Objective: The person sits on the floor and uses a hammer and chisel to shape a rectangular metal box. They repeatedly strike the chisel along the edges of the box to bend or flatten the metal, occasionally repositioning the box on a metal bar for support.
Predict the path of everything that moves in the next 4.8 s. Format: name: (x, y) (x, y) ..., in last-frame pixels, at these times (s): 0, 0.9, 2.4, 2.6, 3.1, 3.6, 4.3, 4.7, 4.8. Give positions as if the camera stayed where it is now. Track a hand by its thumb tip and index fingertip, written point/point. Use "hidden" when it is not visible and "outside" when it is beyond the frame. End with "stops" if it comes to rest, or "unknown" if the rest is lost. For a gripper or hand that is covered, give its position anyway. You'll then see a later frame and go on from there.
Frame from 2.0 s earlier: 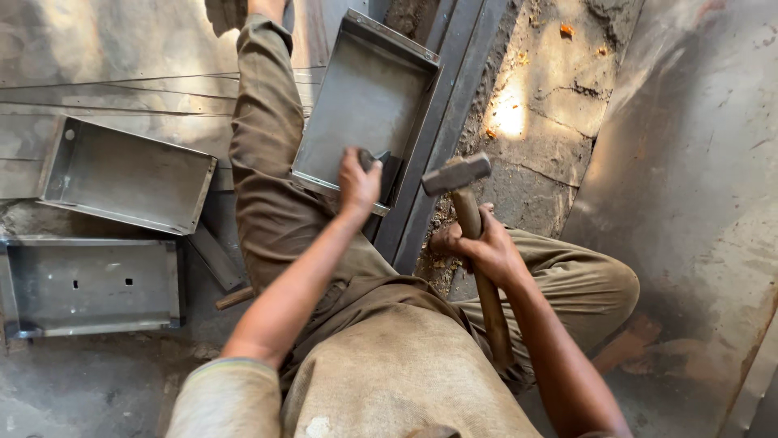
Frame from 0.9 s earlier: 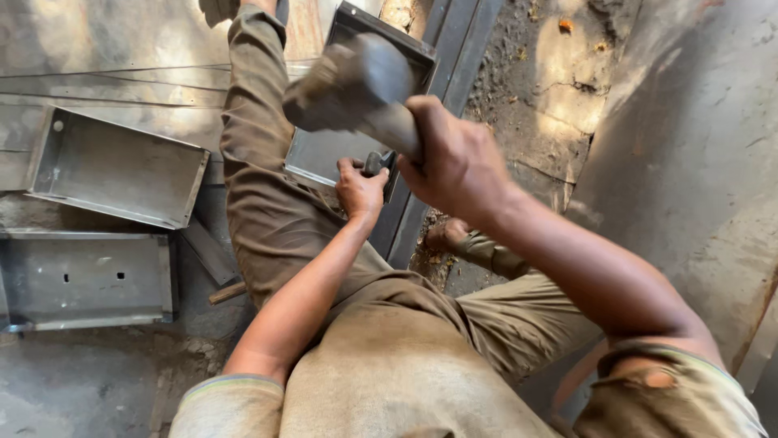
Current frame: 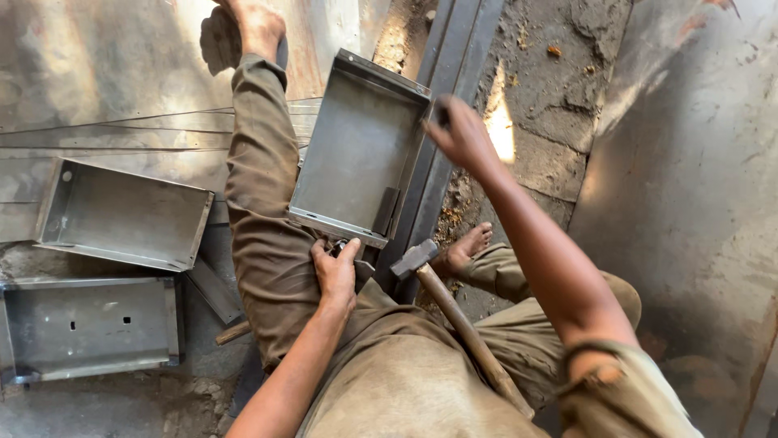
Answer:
wooden-handled hammer: (452, 310) (452, 310) (463, 296) (470, 284) (463, 142) (462, 86) (432, 135) (418, 112) (427, 145)
wide-bladed chisel: (350, 259) (315, 206) (388, 189) (385, 188) (381, 179) (388, 156) (392, 150) (384, 149) (382, 154)
rectangular sheet-metal box: (361, 148) (372, 140) (335, 153) stops
left hand: (355, 239)/(329, 235) (327, 158)/(320, 153) (380, 192)/(376, 182) (380, 193)/(372, 179) (382, 189)/(357, 168) (393, 163)/(364, 143) (400, 153)/(369, 139) stops
right hand: (428, 133)/(438, 122) (415, 197)/(414, 193) (443, 258)/(458, 239) (449, 279)/(453, 258) (422, 146)/(440, 120) (454, 119)/(475, 70) (430, 119)/(439, 105) (414, 123)/(426, 107) (428, 141)/(427, 126)

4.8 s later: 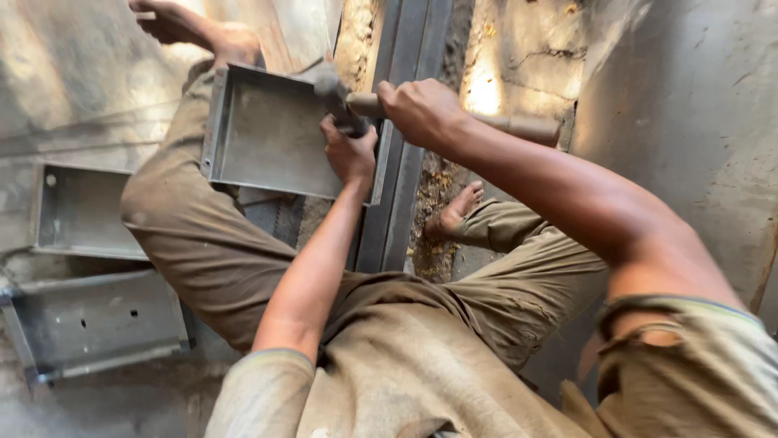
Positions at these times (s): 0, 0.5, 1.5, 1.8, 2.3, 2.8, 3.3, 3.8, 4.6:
wooden-handled hammer: (383, 107) (389, 133) (422, 236) (437, 253) (437, 253) (437, 253) (437, 253) (436, 238) (452, 134)
wide-bladed chisel: (354, 127) (358, 149) (324, 214) (331, 201) (255, 90) (261, 51) (364, 151) stops
rectangular sheet-metal box: (295, 134) (295, 134) (308, 123) (318, 125) (316, 145) (306, 130) (288, 118) (295, 123) (295, 123)
left hand: (372, 128)/(334, 116) (369, 153)/(334, 137) (299, 180)/(302, 182) (317, 169)/(297, 173) (296, 95)/(312, 74) (318, 75)/(321, 66) (356, 161)/(356, 153) (361, 159)/(358, 152) (371, 164)/(358, 147)
right hand: (392, 105)/(389, 89) (417, 138)/(409, 125) (415, 254)/(425, 239) (440, 185)/(447, 169) (388, 135)/(392, 131) (373, 153)/(377, 149) (379, 146)/(382, 146) (428, 238)/(432, 222) (456, 165)/(470, 142)

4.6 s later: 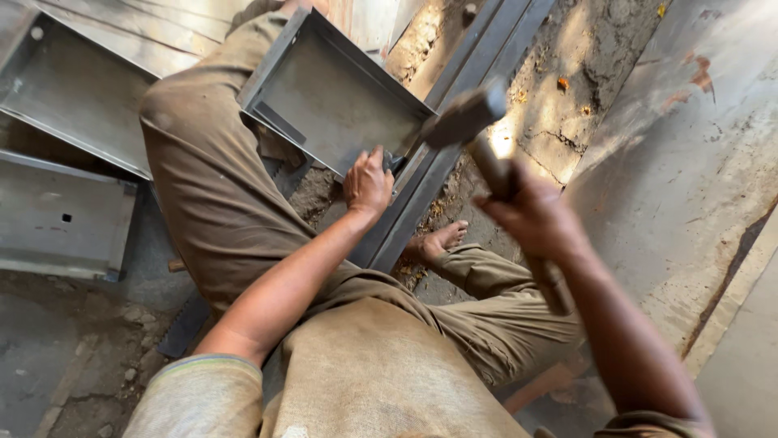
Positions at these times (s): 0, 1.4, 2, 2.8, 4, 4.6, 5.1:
wooden-handled hammer: (498, 176) (554, 73) (438, 138) (427, 267) (417, 282) outside (508, 169)
wide-bladed chisel: (390, 161) (404, 127) (389, 147) (386, 149) (386, 121) (390, 120) (391, 131)
left hand: (386, 173)/(381, 153) (409, 137)/(388, 108) (393, 156)/(370, 131) (380, 158)/(364, 133) (394, 130)/(378, 114) (398, 130)/(384, 131) (399, 134)/(390, 130)
right hand: (482, 205)/(501, 189) (487, 103)/(528, 69) (451, 148)/(456, 131) (414, 275)/(428, 256) (409, 245)/(414, 229) (518, 30)/(567, 2) (494, 202)/(506, 178)

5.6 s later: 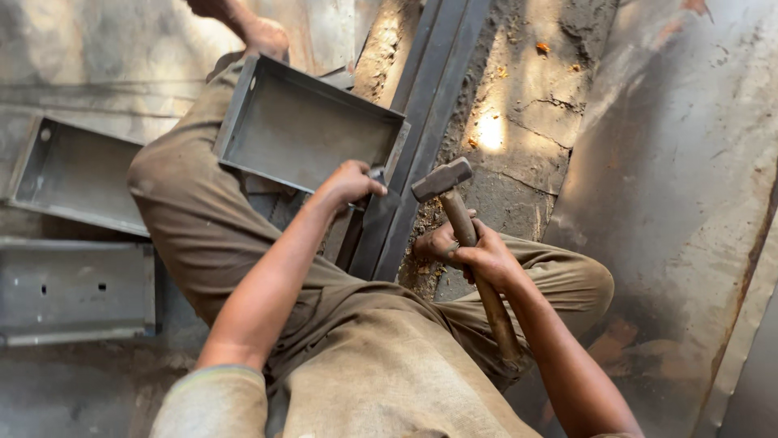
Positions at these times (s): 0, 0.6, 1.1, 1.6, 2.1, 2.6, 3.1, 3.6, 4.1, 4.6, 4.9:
wooden-handled hammer: (466, 234) (449, 185) (343, 107) (335, 98) (487, 161) (435, 165) (431, 152) (438, 164) (435, 196) (423, 215) (437, 218)
wide-bladed chisel: (378, 201) (361, 166) (357, 174) (356, 171) (369, 178) (376, 255) stops
left hand: (382, 191)/(372, 181) (357, 174)/(354, 164) (359, 181)/(325, 167) (363, 180)/(327, 163) (362, 194)/(358, 174) (333, 201)/(295, 208) (309, 181)/(316, 184) (305, 181)/(310, 179) stops
right hand: (457, 254)/(459, 228) (442, 215)/(449, 188) (361, 116)/(367, 94) (379, 136)/(376, 98) (471, 194)/(487, 158) (434, 193)/(438, 151) (430, 171)/(437, 132) (431, 172)/(452, 143) (425, 203)/(441, 177) (415, 224)/(427, 194) (429, 224)/(442, 197)

